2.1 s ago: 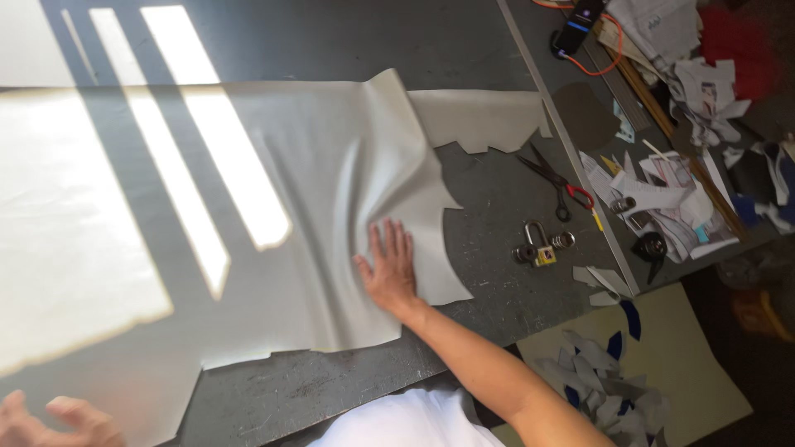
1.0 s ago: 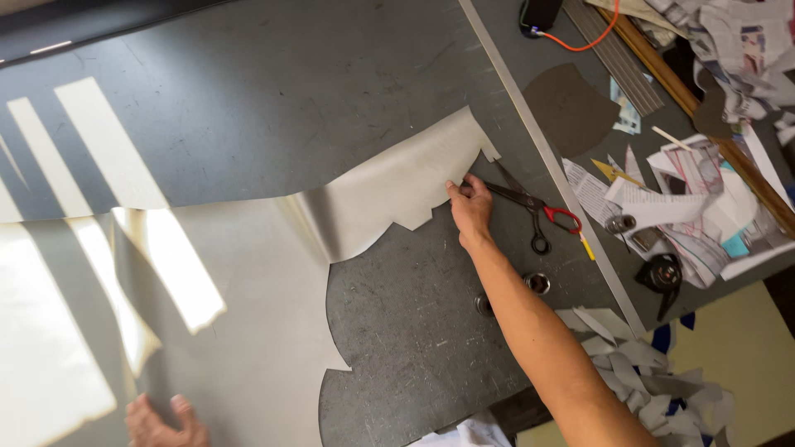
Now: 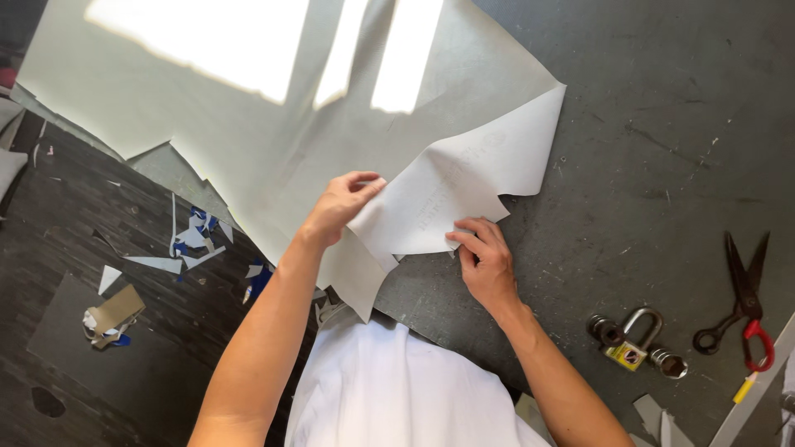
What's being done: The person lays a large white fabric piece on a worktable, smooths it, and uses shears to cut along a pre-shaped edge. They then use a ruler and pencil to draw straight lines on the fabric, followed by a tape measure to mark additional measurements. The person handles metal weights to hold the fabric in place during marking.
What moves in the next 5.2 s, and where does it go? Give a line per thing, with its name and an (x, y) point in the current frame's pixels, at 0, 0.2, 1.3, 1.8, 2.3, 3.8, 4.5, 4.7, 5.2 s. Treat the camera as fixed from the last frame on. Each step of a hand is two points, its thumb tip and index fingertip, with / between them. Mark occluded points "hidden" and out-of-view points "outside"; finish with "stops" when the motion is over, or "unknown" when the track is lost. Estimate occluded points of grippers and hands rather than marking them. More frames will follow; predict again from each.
large white fabric sheet: (311, 124) (311, 111) (223, 77) (415, 82) (371, 7) (315, 118) (370, 167) (412, 169) (446, 163)
dark metal socket weight: (605, 330) (605, 330) (605, 330) (605, 330) (605, 330) (605, 330) (605, 330) (605, 330) (638, 335)
shiny chrome socket weight: (668, 363) (668, 363) (668, 363) (668, 363) (668, 363) (668, 363) (668, 363) (668, 363) (708, 367)
yellow padlock: (632, 345) (632, 345) (632, 345) (632, 345) (632, 345) (632, 345) (632, 345) (632, 345) (670, 343)
left hand: (381, 186)/(377, 178) (408, 212)/(405, 189) (56, 91)/(61, 81) (282, 170)/(301, 161) (103, 89)/(103, 75) (146, 99)/(133, 66) (141, 79)/(135, 52) (176, 93)/(161, 58) (341, 264)/(347, 223)
right hand: (463, 244)/(450, 235) (460, 243)/(450, 231) (345, 149)/(368, 136) unknown

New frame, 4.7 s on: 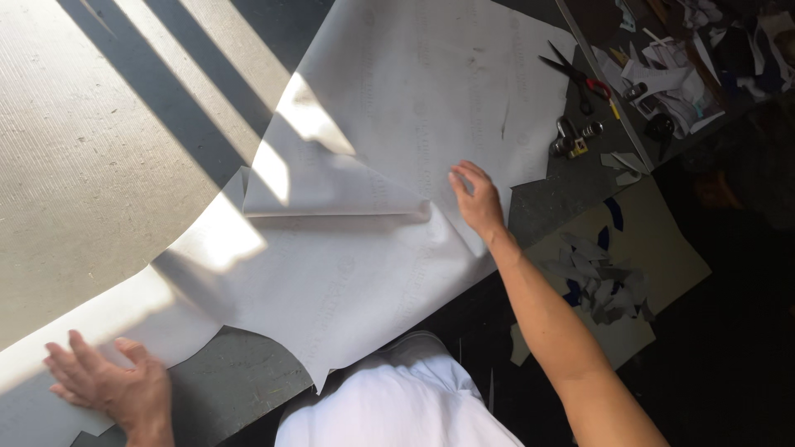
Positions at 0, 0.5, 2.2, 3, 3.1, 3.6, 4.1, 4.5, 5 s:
large white fabric sheet: (366, 192) (399, 157) (364, 183) (290, 246) (296, 250) (307, 239) (302, 239) (302, 237) (304, 230)
shears with red and black handles: (579, 78) (579, 78) hidden (341, 273) (354, 273) (361, 272) (274, 369) (240, 359) (181, 347)
left hand: (132, 342)/(77, 335) (410, 285)/(386, 256) (394, 273)/(371, 255) (176, 387)/(127, 372) (192, 395)/(140, 382) (190, 383)/(132, 365) (199, 380)/(133, 365) stops
right hand: (451, 172)/(452, 164) (539, 139)/(558, 115) unknown

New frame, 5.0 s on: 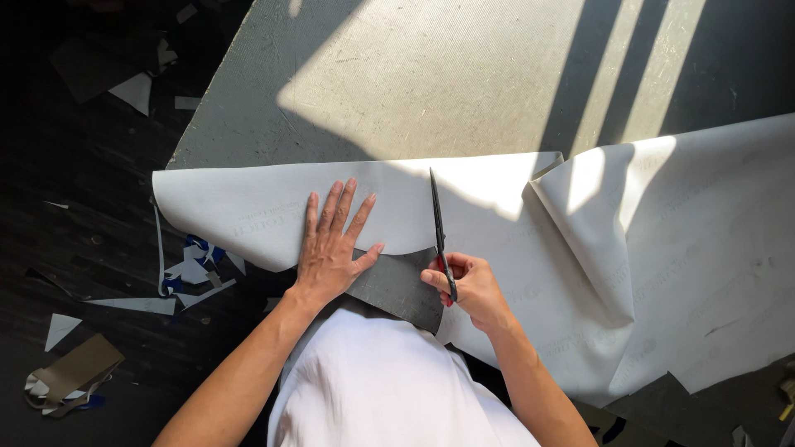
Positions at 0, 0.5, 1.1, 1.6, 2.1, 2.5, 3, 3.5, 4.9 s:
large white fabric sheet: (559, 248) (620, 263) (608, 260) (650, 220) (703, 171) (755, 121) (755, 121) hidden hidden
small jagged white fabric strip: hidden (320, 183) (359, 185) (350, 193) (390, 130) (347, 235) (354, 183) (309, 201) (295, 218)
shears with red and black handles: (441, 242) (549, 269) (622, 300) (628, 273) (634, 246) (640, 225) (637, 252) stops
left hand: (385, 250)/(375, 197) (367, 182)/(349, 155) (323, 191)/(304, 167) (329, 199)/(336, 172) (362, 174)/(344, 128) (287, 227)/(311, 204) (372, 207)/(368, 167) (292, 220)/(260, 182) (163, 191)/(145, 181)
right hand: (421, 272)/(428, 271) (515, 291)/(526, 288) (581, 302)/(628, 313) unknown

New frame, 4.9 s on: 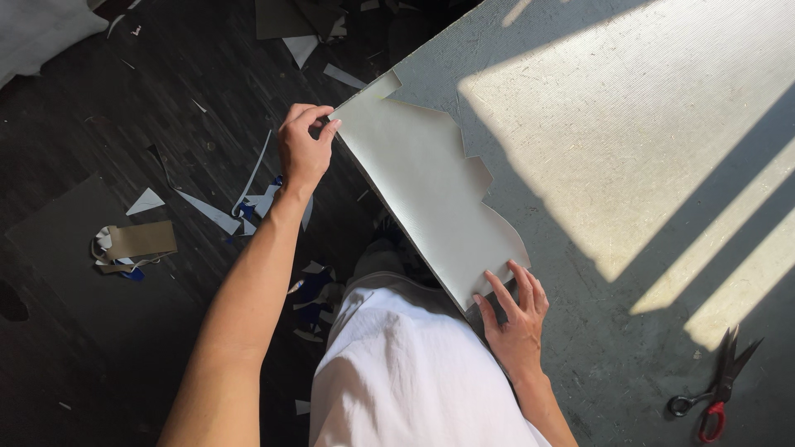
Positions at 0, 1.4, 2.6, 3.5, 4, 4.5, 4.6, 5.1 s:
right hand: (476, 302)/(485, 277) (480, 297)/(488, 272) (479, 297)/(489, 272) (487, 303)/(500, 277) (487, 304)/(499, 278) (485, 303)/(498, 277) (484, 302)/(497, 276) (500, 302)/(523, 274)

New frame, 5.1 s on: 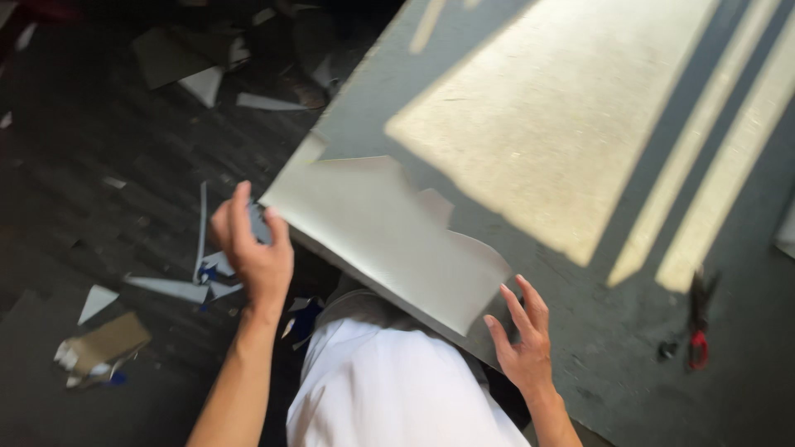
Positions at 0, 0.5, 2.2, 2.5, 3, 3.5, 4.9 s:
dark metal socket weight: hidden outside (793, 394) (597, 302) (496, 265) stops
shiny chrome socket weight: hidden outside hidden (635, 326) (527, 283) (440, 183) hidden
left hand: (272, 212)/(247, 185) (403, 226)/(404, 207) (484, 325)/(481, 306) (410, 261)/(387, 235) stops
right hand: (488, 320)/(502, 289) (661, 419)/(701, 411) (769, 378)/(778, 378) (583, 302)/(594, 279) (496, 274)/(503, 248) (442, 179)/(433, 165) outside

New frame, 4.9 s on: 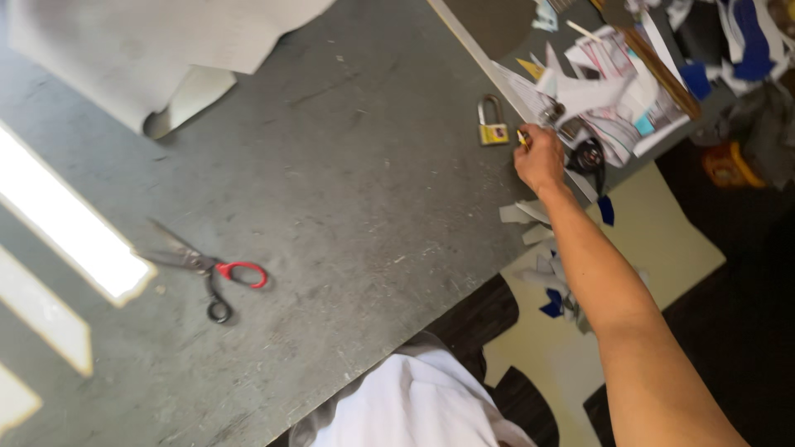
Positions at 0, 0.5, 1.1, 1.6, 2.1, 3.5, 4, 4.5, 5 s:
long metal ruler: (497, 81) (497, 81) (489, 81) (488, 78) (317, 217) outside outside outside outside
yellow pencil: (522, 137) (557, 217) (580, 195) (570, 178) (456, 322) hidden (334, 366) (320, 383) (304, 403)
small bunch of white fabric scraps: (528, 220) (512, 281) hidden hidden hidden hidden hidden hidden hidden
right hand: (522, 141)/(524, 121) (551, 217)/(545, 215) (556, 195)/(575, 192) (542, 179)/(552, 183) (428, 322)/(445, 321) (323, 366)/(308, 353) (326, 376)/(308, 363) (325, 380)/(309, 371) (298, 408)/(281, 397)

